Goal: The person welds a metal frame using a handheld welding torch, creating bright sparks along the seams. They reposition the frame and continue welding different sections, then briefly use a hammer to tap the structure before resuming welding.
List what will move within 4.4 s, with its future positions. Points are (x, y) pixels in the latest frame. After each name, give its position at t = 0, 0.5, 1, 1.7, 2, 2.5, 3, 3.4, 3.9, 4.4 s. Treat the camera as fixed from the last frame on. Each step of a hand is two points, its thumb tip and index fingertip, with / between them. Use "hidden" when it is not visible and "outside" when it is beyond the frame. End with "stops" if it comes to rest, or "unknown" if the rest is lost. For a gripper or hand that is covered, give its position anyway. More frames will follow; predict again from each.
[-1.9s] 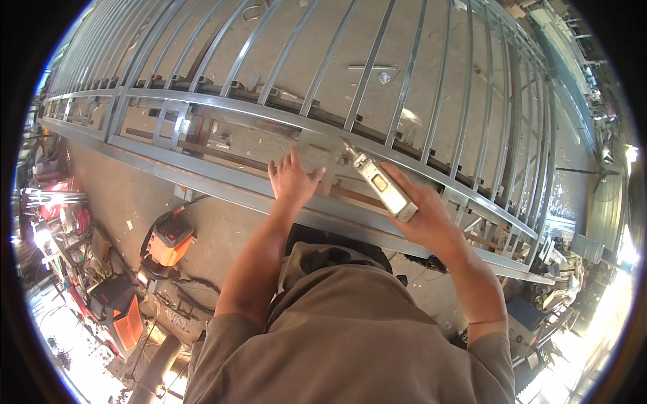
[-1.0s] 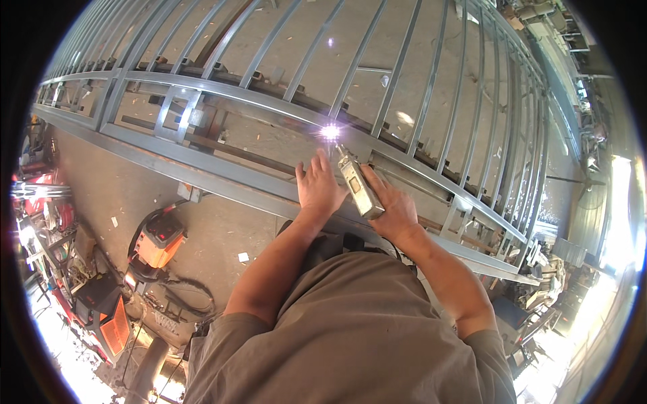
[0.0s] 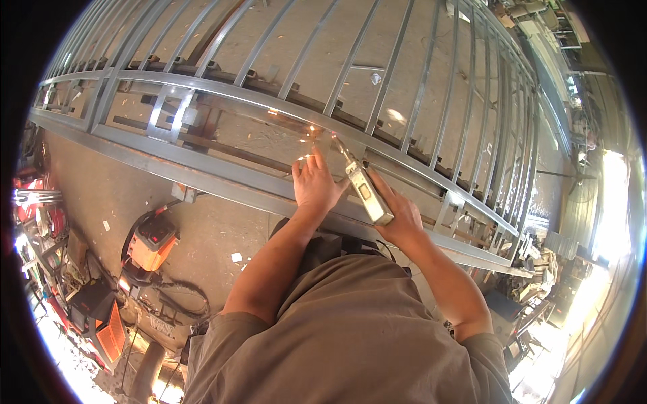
silver handheld welding gun: (368, 192) (383, 200) (385, 199) (397, 207) (419, 212) (374, 179) (372, 181) (372, 180) (385, 180) (401, 193)
black welding cable with red tape: hidden hidden hidden hidden (449, 261) (442, 230) (439, 228) (440, 228) (444, 230) (456, 238)
left hand: (346, 179)/(313, 145) (347, 181)/(313, 146) (344, 181)/(311, 146) (344, 180)/(311, 145) (274, 167)/(235, 157) (218, 178)/(214, 204) stops
right hand: (373, 218)/(372, 171) (385, 223)/(390, 181) (386, 221)/(391, 179) (397, 223)/(401, 185) (426, 237)/(412, 197) (384, 206)/(364, 191) (381, 206)/(360, 192) (383, 207)/(374, 199) (394, 206)/(384, 200) (414, 217)/(402, 208)

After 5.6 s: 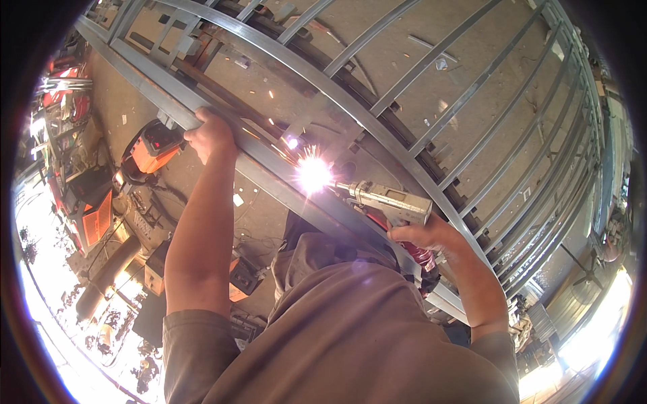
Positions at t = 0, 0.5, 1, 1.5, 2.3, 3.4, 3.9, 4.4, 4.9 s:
silver handheld welding gun: (393, 202) (442, 219) (534, 321) (519, 208) (479, 174) (481, 179) (492, 206) stops
black welding cable with red tape: (429, 283) (430, 296) (437, 327) (492, 310) (498, 277) (495, 279) (491, 288) stops
left hand: (198, 109)/(195, 135) (196, 109)/(191, 136) (191, 106)/(184, 132) (393, 109)/(387, 89) (420, 126)/(406, 119) (418, 129)/(402, 116) (453, 149)/(443, 139) (446, 161)/(435, 149) (445, 159)/(432, 149)
right hand: (390, 235)/(387, 219) (433, 257)/(428, 236) (522, 352)/(520, 331) (520, 227)/(510, 213) (479, 187)/(465, 178) (479, 195)/(466, 185) (493, 224)/(482, 213) (489, 226)/(477, 215) (490, 227)/(476, 213)

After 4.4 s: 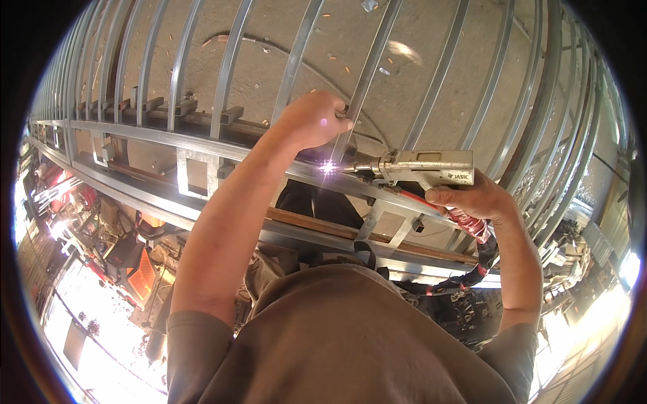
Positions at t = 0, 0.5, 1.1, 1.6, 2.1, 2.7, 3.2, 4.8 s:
silver handheld welding gun: (429, 169) (429, 169) (433, 170) (437, 173) (500, 265) outside hidden hidden
black welding cable with red tape: (452, 285) (452, 285) (453, 286) (452, 293) (409, 337) (394, 369) (431, 334) (489, 305)
left hand: (348, 126)/(336, 116) (348, 124)/(333, 118) (348, 124)/(334, 117) (303, 116)/(291, 125) (293, 249)/(292, 244) (311, 286)/(312, 279) (377, 279)/(383, 261) (440, 294)/(433, 284)
right hand: (426, 197)/(420, 179) (427, 197)/(418, 176) (430, 199)/(423, 181) (437, 204)/(431, 185) (489, 296)/(482, 256) outside/(479, 387) (520, 374)/(532, 351) unknown

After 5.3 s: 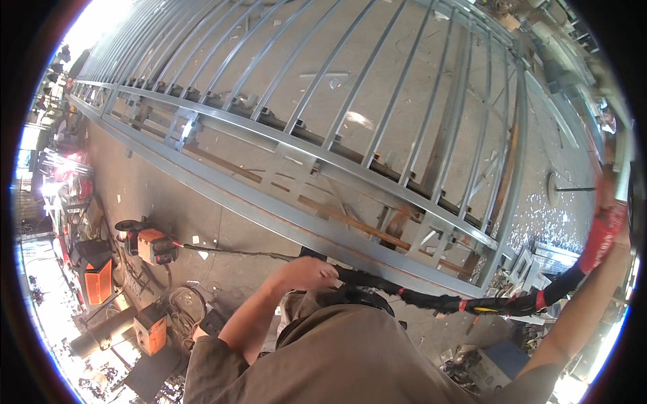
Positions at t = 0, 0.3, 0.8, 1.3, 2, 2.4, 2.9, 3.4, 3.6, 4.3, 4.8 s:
silver handheld welding gun: hidden (395, 95) (350, 106) (345, 111) (345, 111) (348, 112) (353, 113) (352, 108) (349, 110) (347, 109) (354, 111)
black welding cable with red tape: (435, 302) (399, 228) (385, 176) (384, 155) (384, 156) (385, 157) (389, 159) (382, 156) (380, 154) (377, 152) (381, 156)
left hand: (334, 281)/(336, 273) (277, 134)/(277, 134) (307, 115)/(300, 119) (306, 116)/(295, 119) (305, 116)/(299, 118) (305, 117)/(298, 120) (298, 103)/(293, 108) (267, 191)/(259, 178) (274, 198)/(264, 186) stops

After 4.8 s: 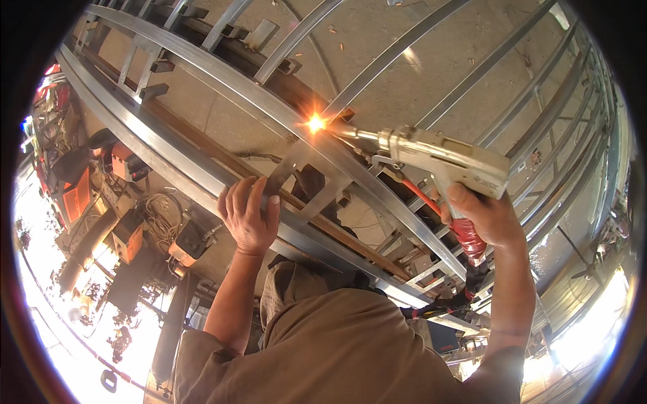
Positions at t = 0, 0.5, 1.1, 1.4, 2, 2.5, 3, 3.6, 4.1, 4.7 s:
silver handheld welding gun: (450, 162) (473, 206) (466, 201) (465, 201) (468, 204) (472, 210) (476, 237) (474, 235) (475, 236) (476, 240)
black welding cable with red tape: (443, 306) (455, 312) (461, 302) (461, 303) (461, 304) (458, 306) (458, 310) stops
left hand: (275, 196)/(263, 177) (411, 131)/(400, 121) (412, 124)/(398, 117) (412, 124)/(400, 117) (410, 123)/(398, 113) (412, 118)/(401, 108) (443, 165)/(430, 154) (441, 163)/(425, 151) stops
right hand: (451, 193)/(436, 163) (473, 230)/(462, 210) (464, 226)/(450, 200) (463, 225)/(449, 201) (464, 228)/(452, 206) (471, 234)/(460, 215) (476, 259)/(465, 241) stops

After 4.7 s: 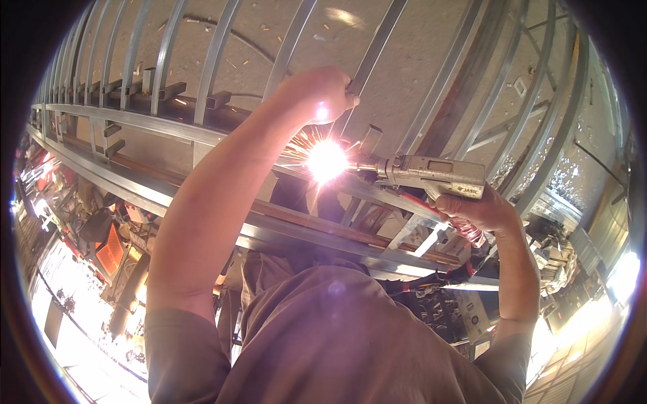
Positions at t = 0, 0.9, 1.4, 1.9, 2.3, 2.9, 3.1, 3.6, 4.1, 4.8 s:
silver handheld welding gun: (438, 176) (470, 257) (443, 332) (259, 236) (237, 204) (233, 207) (231, 207) (235, 207) (247, 229) (232, 208)
black welding cable with red tape: (435, 279) (402, 338) (347, 353) (300, 322) (298, 305) hidden hidden hidden hidden hidden
left hand: (353, 100)/(337, 96) (237, 169)/(194, 152) (252, 164)/(205, 138) (253, 176)/(209, 143) (253, 175)/(213, 142) (246, 173)/(213, 141) stops
right hand: (439, 205)/(426, 178) (452, 295)/(458, 272) (413, 346)/(424, 328) (267, 259)/(257, 220) (248, 225)/(237, 185) (242, 222)/(232, 191) (242, 223)/(231, 192) (248, 226)/(233, 191) (255, 246)/(244, 212) (245, 226)/(232, 193)

